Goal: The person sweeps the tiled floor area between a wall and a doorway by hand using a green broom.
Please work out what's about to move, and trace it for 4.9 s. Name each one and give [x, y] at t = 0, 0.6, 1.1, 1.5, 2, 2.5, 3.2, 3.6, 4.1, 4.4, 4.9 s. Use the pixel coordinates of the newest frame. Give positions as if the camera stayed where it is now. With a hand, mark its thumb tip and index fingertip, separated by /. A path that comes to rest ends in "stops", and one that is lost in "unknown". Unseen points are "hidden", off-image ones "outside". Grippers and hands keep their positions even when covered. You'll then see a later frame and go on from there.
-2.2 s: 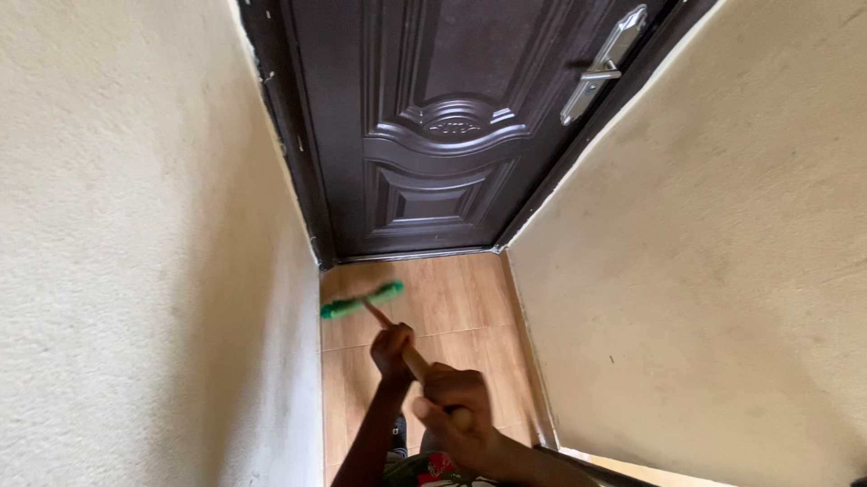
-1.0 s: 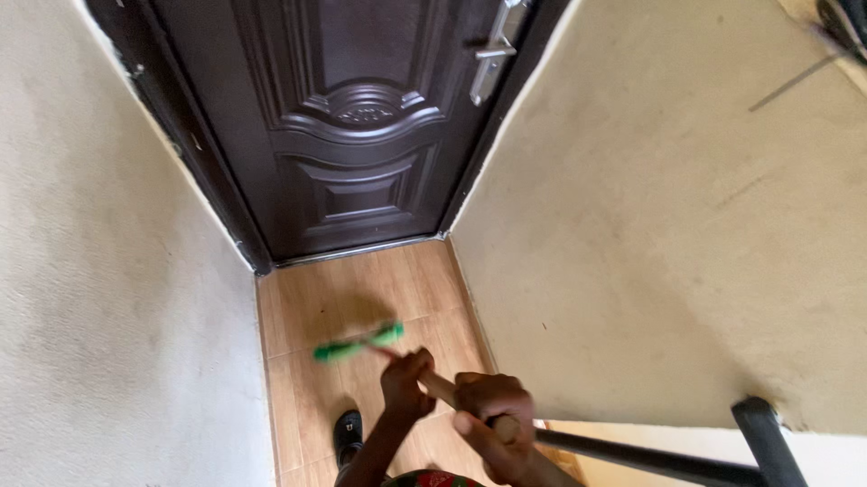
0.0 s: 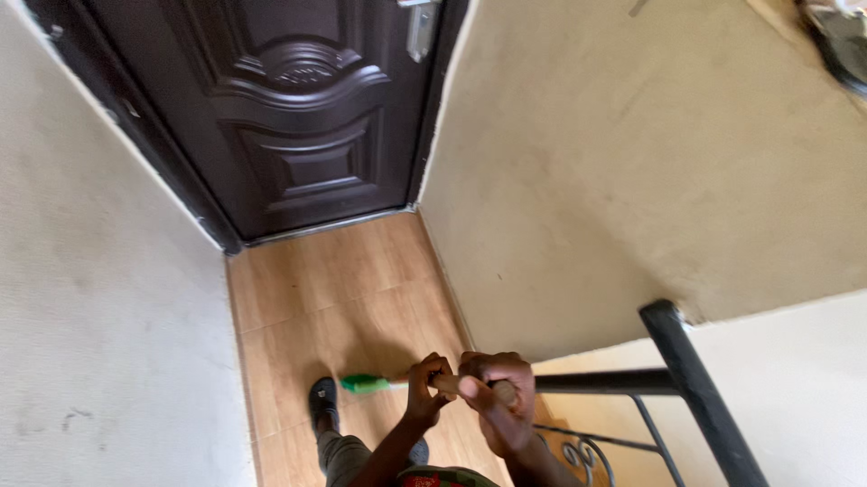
green broom with wooden handle: [398, 383] [453, 348] [424, 450] [437, 382] [441, 384] [448, 470] [445, 373] [450, 470] [414, 397] [385, 386] [390, 467]
left hand: [453, 395]/[448, 386] [478, 386]/[475, 367] [474, 451]/[478, 433] [453, 434]/[455, 412] [479, 438]/[469, 409] [512, 485]/[493, 474] [477, 417]/[466, 390] [505, 474]/[501, 463] [464, 430]/[438, 419] [427, 412]/[405, 406] [432, 453]/[443, 427]
right hand: [465, 382]/[494, 402] [480, 399]/[492, 417] [488, 451]/[505, 433] outside [487, 465]/[500, 456] outside [477, 448]/[485, 458] outside/[547, 479] outside [406, 473]/outside [441, 473]/outside

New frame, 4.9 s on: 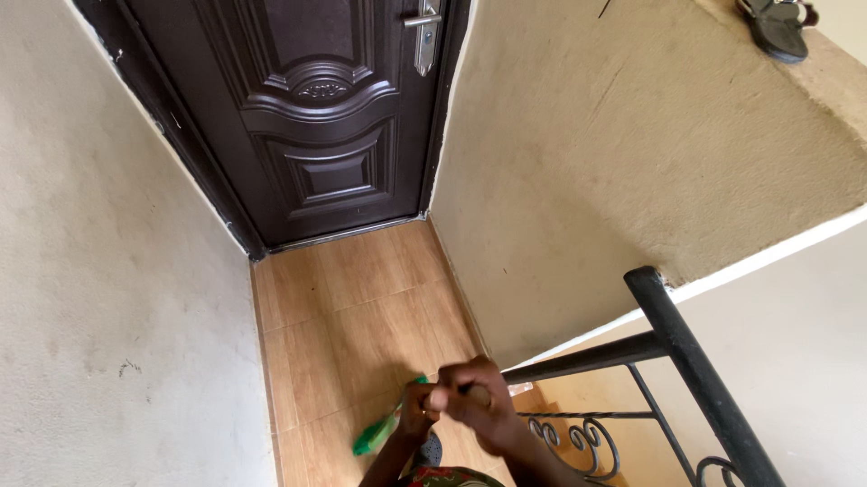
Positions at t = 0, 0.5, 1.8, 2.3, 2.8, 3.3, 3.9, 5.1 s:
green broom with wooden handle: [394, 417] [359, 322] [298, 385] [322, 450] [326, 413] [304, 358] [310, 455] [445, 403]
left hand: [435, 416]/[445, 398] [391, 365]/[395, 337] [349, 406]/[343, 394] [378, 437]/[380, 408] [398, 420]/[384, 422] [346, 395]/[332, 367] [378, 433]/[377, 428] [506, 433]/[496, 401]
right hand: [436, 392]/[459, 413] [399, 386]/[411, 379] [344, 451]/[369, 442] [345, 428]/[371, 438] outside [316, 437]/[344, 445] [344, 407]/[379, 429] [530, 445]/[535, 430]

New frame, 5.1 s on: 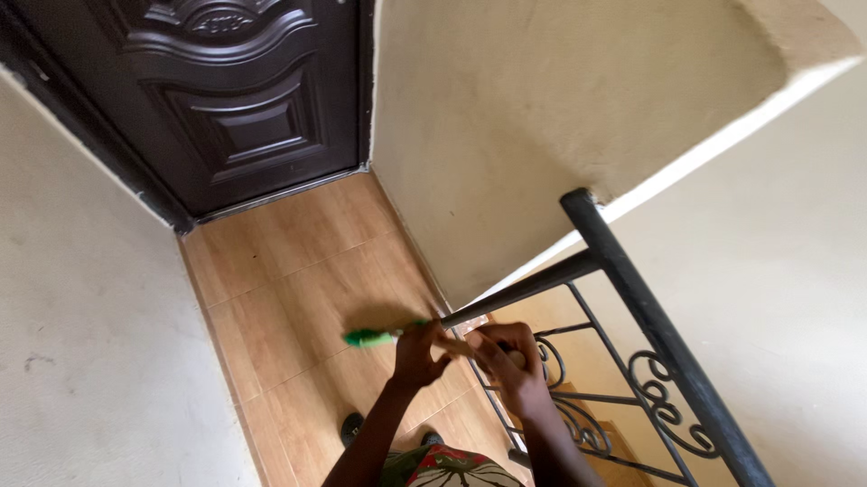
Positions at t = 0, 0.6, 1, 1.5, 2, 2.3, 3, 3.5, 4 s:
green broom with wooden handle: [394, 334] [451, 313] [456, 311] [489, 353] [483, 439] [469, 446] [450, 383] outside [444, 380]
left hand: [458, 353]/[447, 326] [470, 351]/[458, 341] [467, 347]/[457, 322] [510, 384]/[499, 363] [523, 433]/[507, 422] [505, 435]/[485, 428] [480, 414]/[464, 394] [492, 477]/[489, 452] [464, 411]/[456, 384]
right hand: [473, 355]/[476, 341] [496, 428]/[527, 434] [498, 377]/[505, 396] [552, 418]/[562, 403] [564, 439]/[582, 461] outside [495, 478]/[506, 469] outside [468, 478]/outside

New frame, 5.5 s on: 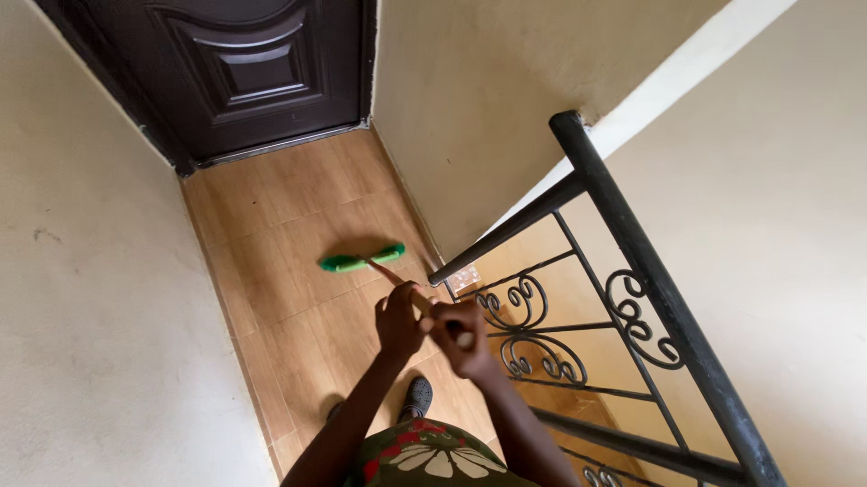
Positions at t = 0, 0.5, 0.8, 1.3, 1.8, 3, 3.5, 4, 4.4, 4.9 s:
green broom with wooden handle: [386, 273] [365, 336] [303, 293] [272, 296] [283, 357] [244, 307] [226, 249] [246, 192] [288, 236] [283, 165]
left hand: [436, 307]/[416, 286] [430, 325]/[417, 341] [373, 314]/[365, 319] [335, 300]/[330, 305] [362, 323]/[353, 338] [327, 295]/[317, 311] [309, 248]/[302, 267] [300, 210]/[295, 228] [354, 214]/[358, 222] [346, 190]/[340, 207]
right hand: [428, 328]/[436, 332] [421, 367]/[459, 376] [365, 384]/[395, 388] [314, 338]/[324, 330] [304, 340]/[347, 349] [264, 310]/[277, 296] [237, 257]/[264, 270] [246, 220]/[274, 229] [290, 134]/[325, 154] [299, 140]/[317, 150]

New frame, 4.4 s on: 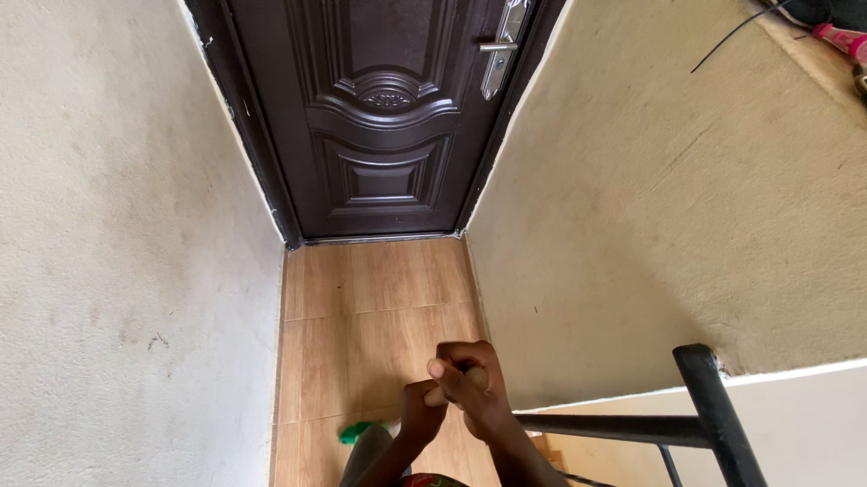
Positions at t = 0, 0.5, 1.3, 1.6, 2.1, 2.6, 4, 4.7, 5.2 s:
green broom with wooden handle: [383, 427] [403, 351] [404, 346] [409, 392] [402, 293] [391, 303] [316, 308] [335, 373] [339, 309]
left hand: [447, 389]/[448, 397] [446, 360]/[435, 376] [442, 347]/[439, 352] [455, 359]/[459, 363] [425, 315]/[413, 332] [415, 323]/[411, 329] [346, 333]/[343, 338] [402, 383]/[399, 376] [376, 344]/[362, 323]
right hand: [432, 367]/[458, 391] [448, 411]/[457, 408] [441, 339]/[443, 342] [459, 316]/[481, 343] [415, 364]/[434, 382] [395, 339]/[419, 360] [303, 364]/[328, 387] [356, 394]/[374, 403] [339, 365]/[363, 385]

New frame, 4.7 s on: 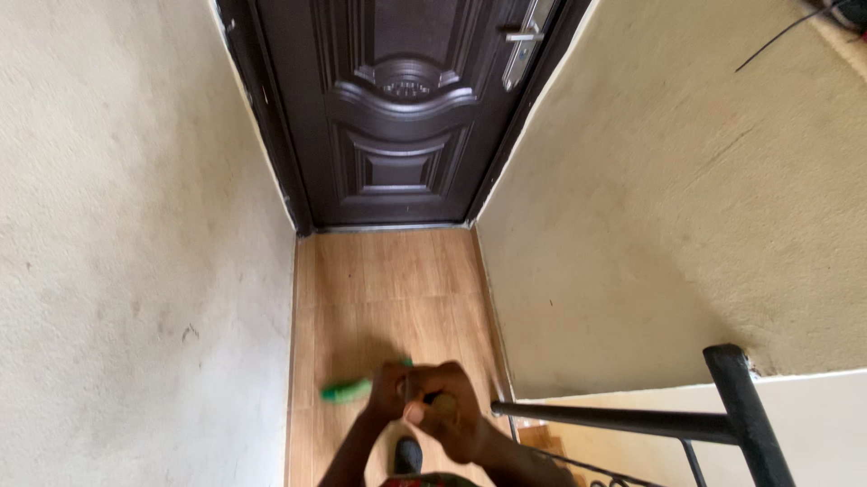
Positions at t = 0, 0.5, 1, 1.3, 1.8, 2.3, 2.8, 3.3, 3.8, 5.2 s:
green broom with wooden handle: [371, 384] [369, 317] [397, 357] [388, 347] [347, 246] [342, 242] [347, 275] [323, 197] [336, 212] [451, 234]
left hand: [430, 390]/[426, 382] [402, 350]/[388, 329] [444, 361]/[439, 361] [434, 349]/[428, 358] [370, 278]/[362, 293] [387, 280]/[377, 290] [408, 277]/[401, 286] [362, 241]/[349, 245] [379, 259]/[372, 263] [499, 256]/[495, 260]
right hand: [409, 416]/[424, 423] [376, 377]/[399, 397] [439, 358]/[440, 378] [421, 344]/[443, 363] [354, 303]/[374, 316] [349, 257]/[360, 261] [362, 212]/[386, 238] [314, 225]/[326, 241] [322, 213]/[345, 236] [505, 213]/[506, 208]

